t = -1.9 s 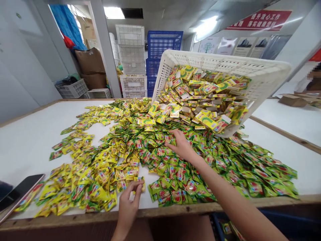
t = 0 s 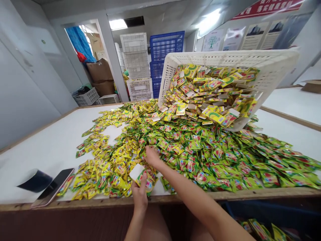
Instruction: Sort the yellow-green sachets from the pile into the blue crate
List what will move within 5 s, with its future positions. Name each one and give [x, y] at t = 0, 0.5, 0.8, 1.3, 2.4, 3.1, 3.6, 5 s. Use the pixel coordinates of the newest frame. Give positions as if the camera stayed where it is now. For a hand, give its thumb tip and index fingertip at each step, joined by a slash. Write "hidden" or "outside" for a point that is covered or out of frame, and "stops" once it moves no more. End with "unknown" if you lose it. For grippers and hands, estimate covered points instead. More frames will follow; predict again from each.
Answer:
yellow-green small carton: [141, 177] [143, 176] [143, 176] [144, 176] [160, 179] [161, 177] [161, 180] [164, 185]
left hand: [146, 175]/[145, 170] [147, 174]/[147, 170] [147, 174]/[147, 169] [148, 174]/[148, 170] [167, 176]/[166, 172] [168, 176]/[165, 169] [161, 178]/[160, 175] [160, 184]/[161, 178]
right hand: [144, 158]/[145, 150] [155, 153]/[157, 150] [155, 151]/[157, 150] [150, 160]/[151, 155] [158, 169]/[156, 165] [163, 173]/[164, 176] [166, 175]/[164, 175] [168, 183]/[162, 177]

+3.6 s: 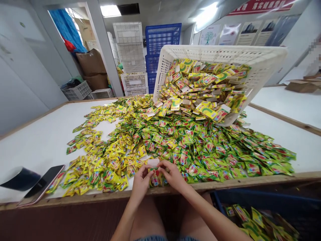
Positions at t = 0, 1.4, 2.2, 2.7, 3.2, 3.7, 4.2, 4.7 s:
yellow-green small carton: hidden hidden hidden [177, 127] [177, 127] [172, 134] [131, 172] [141, 175]
right hand: [159, 169]/[157, 169] [160, 175]/[155, 170] unknown

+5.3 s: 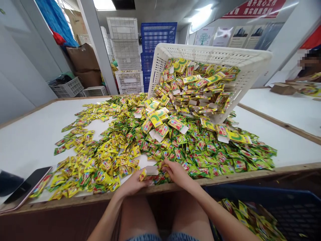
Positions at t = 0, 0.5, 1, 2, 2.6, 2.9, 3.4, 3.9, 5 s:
yellow-green small carton: [148, 174] [146, 174] [149, 171] [144, 170] [146, 171] [149, 174] [151, 173] [193, 179] hidden
yellow-green small carton: [177, 125] [177, 125] [177, 125] [177, 125] [177, 125] [177, 125] [177, 125] [177, 125] [128, 166]
bunch of yellow-green sachets: [162, 168] [157, 170] [151, 161] hidden hidden hidden hidden hidden hidden
left hand: [152, 182]/[156, 172] [149, 182]/[152, 171] [156, 174]/[156, 174] [151, 171]/[147, 163] [147, 168]/[148, 165] [147, 170]/[150, 166] [149, 167]/[150, 166] [145, 171]/[145, 164] [134, 169]/[133, 168]
right hand: [166, 166]/[163, 167] [156, 177]/[155, 172] [157, 160]/[153, 158] [148, 165]/[148, 168] [152, 165]/[150, 168] [152, 168]/[151, 167] [153, 165]/[152, 166] [192, 172]/[188, 173] [143, 160]/[142, 160]

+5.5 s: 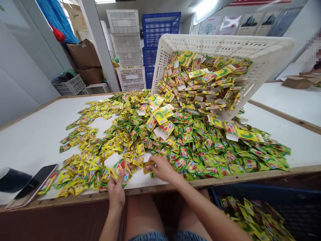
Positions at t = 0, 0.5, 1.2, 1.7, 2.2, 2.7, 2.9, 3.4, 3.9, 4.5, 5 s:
yellow-green small carton: [119, 170] [136, 174] [149, 170] [149, 170] [148, 170] [150, 174] [150, 174] [150, 174] [188, 177] hidden hidden
yellow-green small carton: [167, 129] [167, 129] [167, 129] [167, 129] [167, 129] [167, 129] [167, 129] [167, 129] [167, 129] [163, 130] [136, 171]
bunch of yellow-green sachets: [148, 167] [154, 170] [149, 156] [147, 161] hidden hidden hidden hidden hidden hidden hidden
left hand: [124, 170]/[124, 165] [141, 165]/[138, 157] [157, 165]/[155, 163] unknown
right hand: [147, 168]/[148, 166] [155, 174]/[152, 166] [153, 154]/[150, 154] [148, 162]/[148, 160] [155, 166]/[154, 161] [153, 166]/[150, 164] [153, 166]/[150, 166] [153, 167]/[151, 165] [192, 170]/[186, 170] [168, 134]/[160, 128] [149, 167]/[149, 160]

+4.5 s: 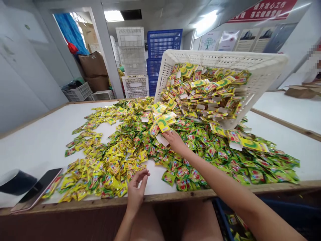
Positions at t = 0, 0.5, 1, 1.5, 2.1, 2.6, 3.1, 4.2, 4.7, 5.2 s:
yellow-green small carton: [166, 137] [140, 177] [138, 177] [137, 176] [137, 177] [137, 178] [148, 175] [152, 179] [154, 178] [154, 178]
bunch of yellow-green sachets: hidden hidden hidden hidden [164, 163] [158, 165] [158, 161] [150, 165] hidden hidden
left hand: [147, 177]/[147, 171] [148, 177]/[146, 168] [146, 176]/[144, 169] [145, 174]/[143, 168] [146, 175]/[143, 168] [145, 175]/[143, 168] [156, 176]/[156, 169] [162, 177]/[160, 173] [165, 176]/[163, 164] [157, 178]/[152, 167]
right hand: [172, 141]/[163, 134] [152, 173]/[152, 166] [160, 157]/[155, 153] [162, 158]/[161, 152] [164, 158]/[166, 157] [159, 170]/[156, 163] [157, 163]/[156, 157] [152, 166]/[150, 162] [157, 170]/[155, 171] [162, 173]/[161, 169]

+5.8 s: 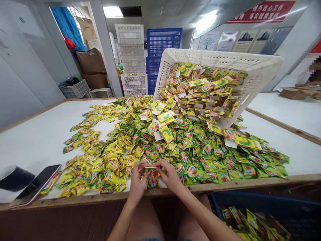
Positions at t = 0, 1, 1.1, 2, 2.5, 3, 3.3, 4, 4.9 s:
yellow-green small carton: [167, 133] [167, 133] [167, 133] [165, 131] [132, 170] [129, 170] [130, 170] [137, 168] [146, 172]
bunch of yellow-green sachets: hidden hidden hidden hidden hidden [150, 158] [142, 154] [150, 157] [145, 162]
left hand: [150, 171]/[149, 165] [151, 171]/[152, 169] [151, 173]/[152, 170] [139, 168]/[137, 162] [137, 167]/[133, 162] [134, 167]/[130, 161] [134, 167]/[130, 162] [141, 166]/[139, 162] [151, 171]/[150, 166]
right hand: [157, 168]/[154, 166] [157, 170]/[154, 169] [157, 171]/[153, 169] [164, 137]/[168, 128] [149, 171]/[149, 164] [152, 161]/[150, 159] [147, 160]/[145, 162] [152, 158]/[148, 155] [148, 158]/[142, 158]

